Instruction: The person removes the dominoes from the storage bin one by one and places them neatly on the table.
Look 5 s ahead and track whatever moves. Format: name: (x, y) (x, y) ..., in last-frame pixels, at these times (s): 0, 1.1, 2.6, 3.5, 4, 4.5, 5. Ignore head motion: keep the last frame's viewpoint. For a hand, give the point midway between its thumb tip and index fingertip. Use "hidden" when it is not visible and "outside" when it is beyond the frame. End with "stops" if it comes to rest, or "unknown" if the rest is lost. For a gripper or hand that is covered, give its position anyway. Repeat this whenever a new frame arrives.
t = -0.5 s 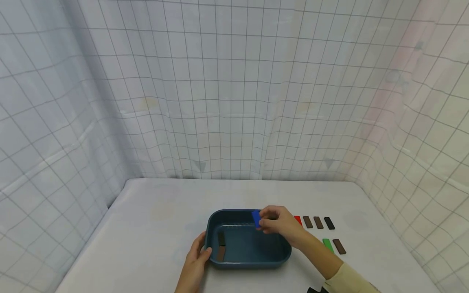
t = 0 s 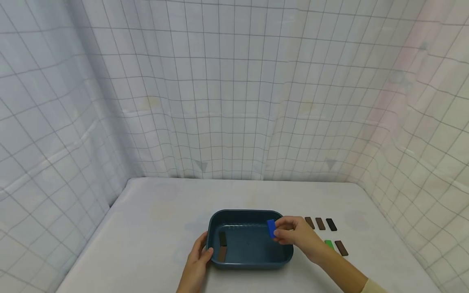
blue domino: (272, 229) (309, 259) (310, 266) stops
right hand: (266, 230) (302, 261) (281, 238) (237, 233) (213, 246) (212, 255) (218, 248)

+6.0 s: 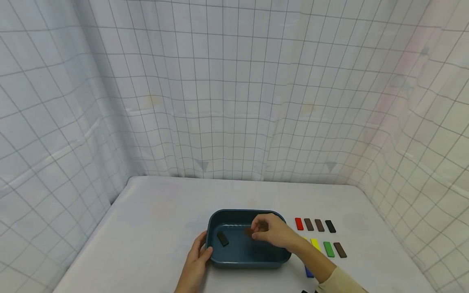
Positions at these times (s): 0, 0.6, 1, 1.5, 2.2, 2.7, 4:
brown domino: (248, 232) (263, 232) (278, 232) (302, 243) (320, 264) stops
right hand: (244, 233) (259, 234) (273, 234) (296, 245) (313, 263) (315, 268) (279, 230)

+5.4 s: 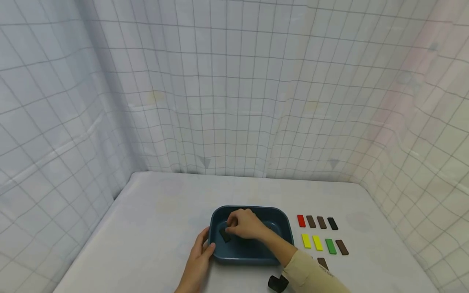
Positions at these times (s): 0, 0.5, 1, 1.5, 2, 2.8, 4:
black domino: (225, 234) (224, 233) (226, 229) (232, 223) (243, 220) (278, 221) (310, 245)
right hand: (220, 228) (216, 232) (218, 228) (223, 223) (235, 220) (269, 220) (301, 240)

